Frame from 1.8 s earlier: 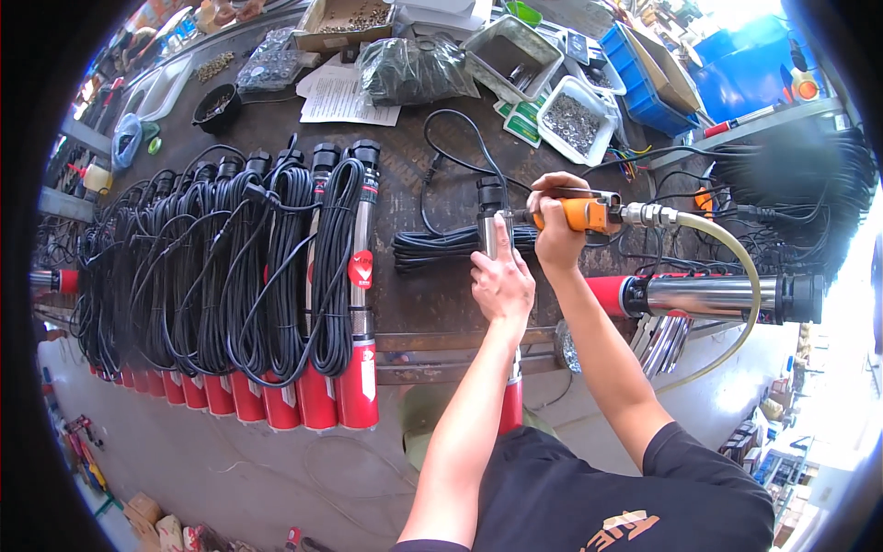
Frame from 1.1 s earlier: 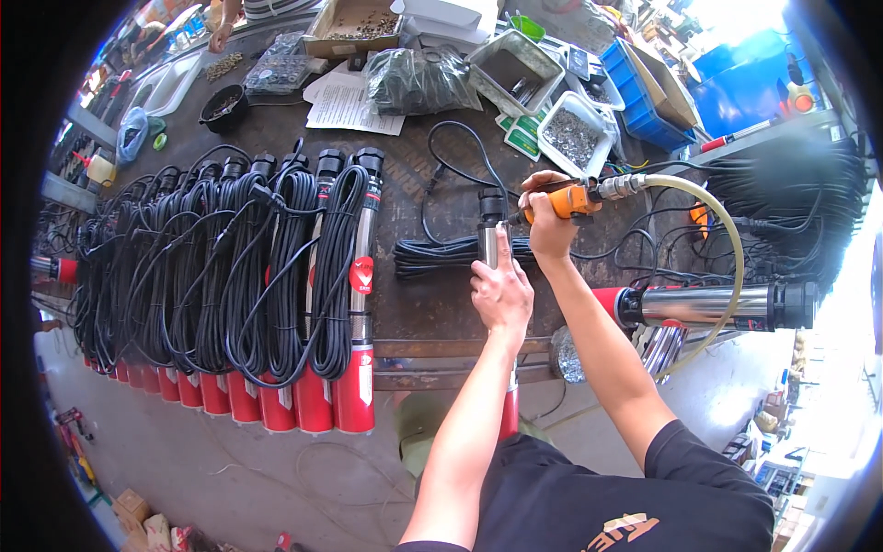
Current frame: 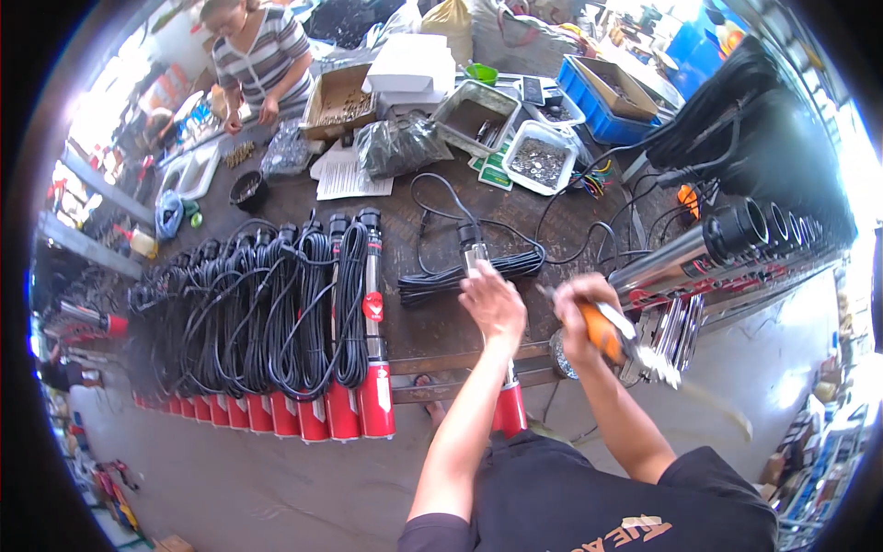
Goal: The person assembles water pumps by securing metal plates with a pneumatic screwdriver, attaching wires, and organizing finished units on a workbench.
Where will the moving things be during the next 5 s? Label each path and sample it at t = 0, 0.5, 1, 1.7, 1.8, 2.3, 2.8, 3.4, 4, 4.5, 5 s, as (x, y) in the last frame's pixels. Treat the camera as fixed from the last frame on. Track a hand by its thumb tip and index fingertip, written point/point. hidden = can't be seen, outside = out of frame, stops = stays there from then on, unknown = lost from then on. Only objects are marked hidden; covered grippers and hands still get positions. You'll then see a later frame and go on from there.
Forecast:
orange pneumatic screwdriver: (602, 331) (642, 431) (639, 428) (644, 413) (647, 415) (650, 414) (644, 407) (555, 379) (551, 351) (580, 371) (579, 380)
left hand: (509, 281)/(484, 262) (572, 356)/(568, 357) (571, 347)/(569, 346) (567, 355)/(569, 353) (575, 345)/(574, 339) (586, 356)/(589, 370) (562, 373)/(569, 377) (495, 364)/(501, 367) (461, 369)/(467, 368) (499, 371)/(505, 374) (498, 372)/(505, 373)
right hand: (566, 302)/(578, 287) (658, 403)/(667, 396) (657, 411)/(667, 404) (655, 402)/(666, 392) (658, 402)/(669, 392) (667, 402)/(679, 390) (643, 399)/(651, 384) (525, 371)/(529, 364) (517, 352)/(521, 344) (558, 368)/(564, 354) (567, 374)/(576, 359)

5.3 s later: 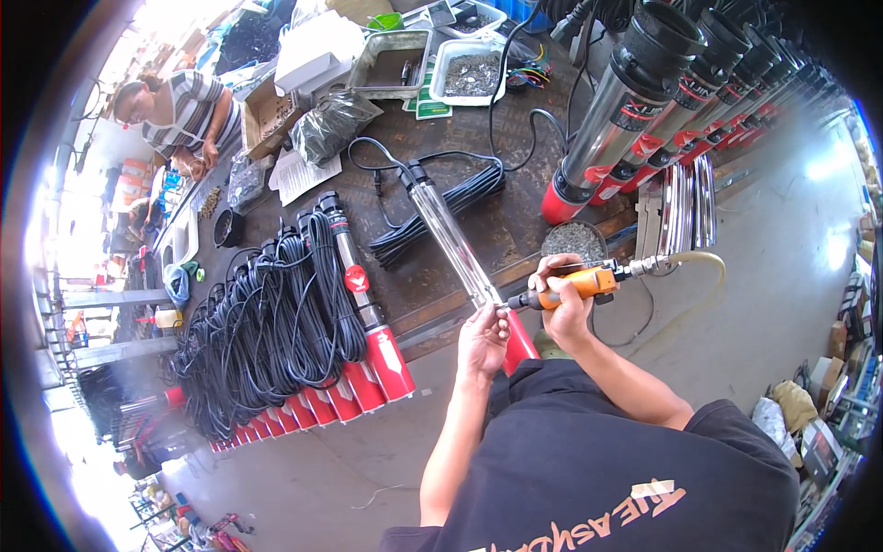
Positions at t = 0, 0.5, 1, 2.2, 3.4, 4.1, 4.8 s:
orange pneumatic screwdriver: (581, 284) (557, 293) (540, 260) (588, 256) stops
steel water pump with red base: (462, 262) (462, 262) (463, 262) (453, 276) (388, 259) (384, 274) (383, 271)
coiled black power cable: (440, 213) (440, 213) (440, 213) (440, 213) (368, 138) (445, 184) (351, 285)
left hand: (486, 304)/(493, 304) (483, 294)/(492, 296) (488, 301)/(494, 311) (471, 301)/(442, 307) (404, 271)/(384, 274) (408, 284)/(381, 278) (337, 382)/(328, 377)
right hand: (551, 283)/(556, 264) (526, 288)/(531, 274) (511, 258)/(516, 248) (598, 242)/(567, 253) (457, 168)/(427, 128) (492, 233)/(442, 186) (389, 322)/(379, 285)

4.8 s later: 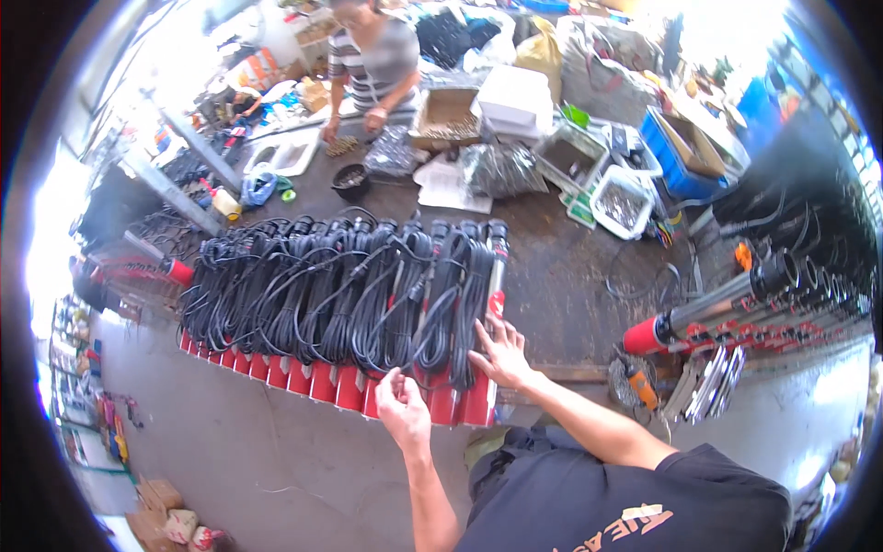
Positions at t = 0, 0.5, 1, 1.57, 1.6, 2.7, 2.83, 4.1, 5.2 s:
steel water pump with red base: (706, 306) (706, 306) (697, 304) (661, 345) (646, 349) (604, 381) (606, 386) (505, 396) (580, 441)
coiled black power cable: (757, 166) (757, 166) (757, 166) (757, 166) (757, 166) (595, 281) (582, 287) stops
left hand: (405, 380)/(397, 371) (553, 338)/(555, 326) (769, 282)/(769, 261) (742, 340)/(743, 304) (727, 343)/(729, 310) (654, 483)/(673, 453) (654, 489)/(674, 463) (428, 456)/(428, 445) (697, 526)/(709, 507)
right hand: (471, 357)/(480, 323) (603, 392)/(641, 357) (599, 393)/(631, 359) (623, 355)/(658, 330) (627, 340)/(662, 315) (628, 303)/(627, 311) (612, 297)/(591, 316) (557, 350)/(543, 349) (600, 394)/(576, 426)

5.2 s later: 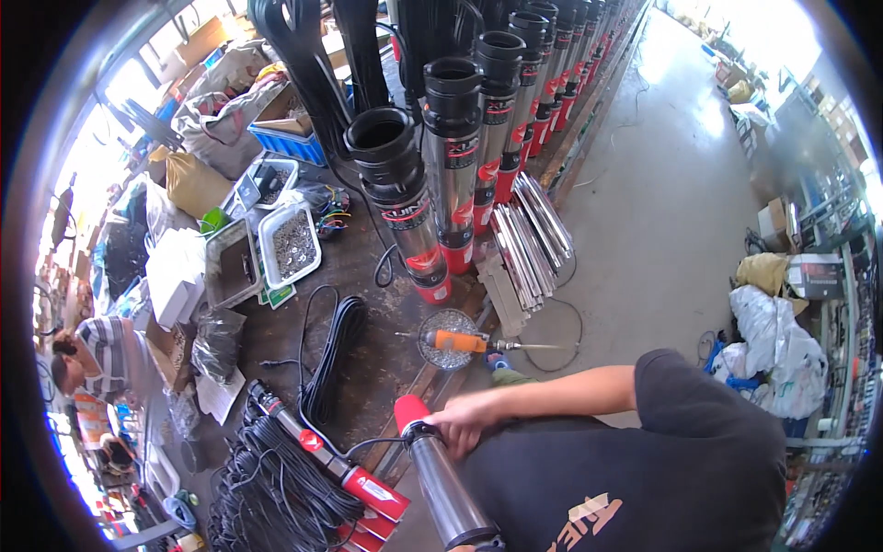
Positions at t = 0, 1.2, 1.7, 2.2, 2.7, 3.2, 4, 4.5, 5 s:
steel water pump with red base: (441, 483) (468, 485) (469, 484) (474, 482) (466, 476) (286, 428) (355, 393) (357, 394) (356, 386)
thin metal plate: hidden (467, 297) (423, 420) (423, 432) hidden hidden (387, 405) (387, 403) (386, 393)
left hand: outside (375, 442)/(357, 425) (408, 454)/(404, 440) (437, 463)/(411, 444) (441, 460)/(405, 449) (361, 428)/(358, 422) (384, 404)/(383, 410) (409, 400)/(376, 415) (409, 398)/(383, 404)
right hand: (426, 415)/(447, 447) (499, 273)/(501, 266) (440, 412)/(425, 410) (463, 432)/(430, 425) (431, 426)/(406, 439) (375, 429)/(347, 418) (386, 402)/(383, 396) (388, 405)/(386, 374) (388, 397)/(389, 387)

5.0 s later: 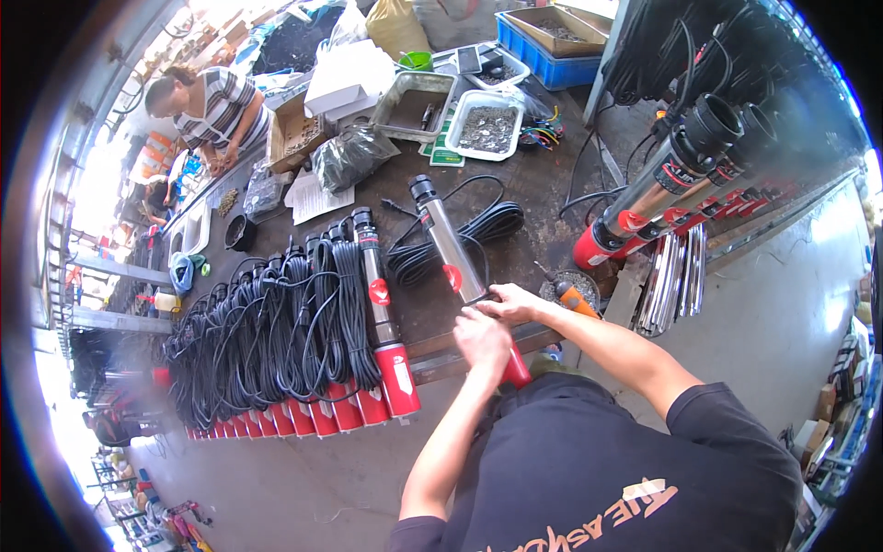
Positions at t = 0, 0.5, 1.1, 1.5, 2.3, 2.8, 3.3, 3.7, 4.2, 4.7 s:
orange pneumatic screwdriver: (575, 302) hidden hidden hidden (582, 306) (597, 293) (549, 276) (540, 277) stops
left hand: (496, 323)/(470, 311) (499, 304)/(476, 299) (500, 303)/(475, 298) (499, 305)/(473, 300) (501, 305)/(476, 299) (494, 306)/(478, 298) (498, 306)/(476, 299) stops
right hand: (480, 309)/(485, 302) (548, 303)/(548, 294) (566, 318)/(568, 315) (544, 305)/(546, 301) (565, 278)/(549, 286) (561, 280)/(562, 270) (521, 260)/(527, 247) (514, 268)/(522, 259) stops

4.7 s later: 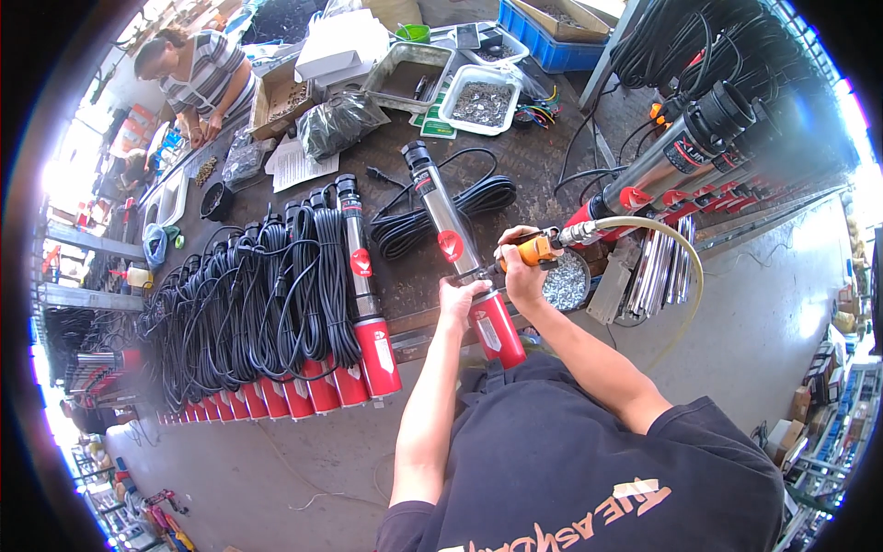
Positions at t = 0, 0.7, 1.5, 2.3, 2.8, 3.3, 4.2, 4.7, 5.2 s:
orange pneumatic screwdriver: (533, 251) (532, 255) (527, 248) (669, 323) (665, 320) (628, 305) (532, 272) (518, 278) (542, 260)
left hand: (489, 283)/(462, 274) (488, 282)/(463, 275) (481, 280)/(457, 273) (559, 276)/(555, 272) (536, 258)/(539, 267) (512, 279)/(527, 283) (473, 292)/(481, 291) (431, 277)/(440, 280) (471, 264)/(464, 272)
right hand: (504, 246)/(511, 235) (505, 249)/(512, 237) (496, 245)/(499, 240) (655, 296)/(664, 289) (646, 296)/(654, 289) (602, 290)/(610, 277) (505, 268)/(509, 261) (486, 277)/(491, 269) (510, 253)/(515, 247)

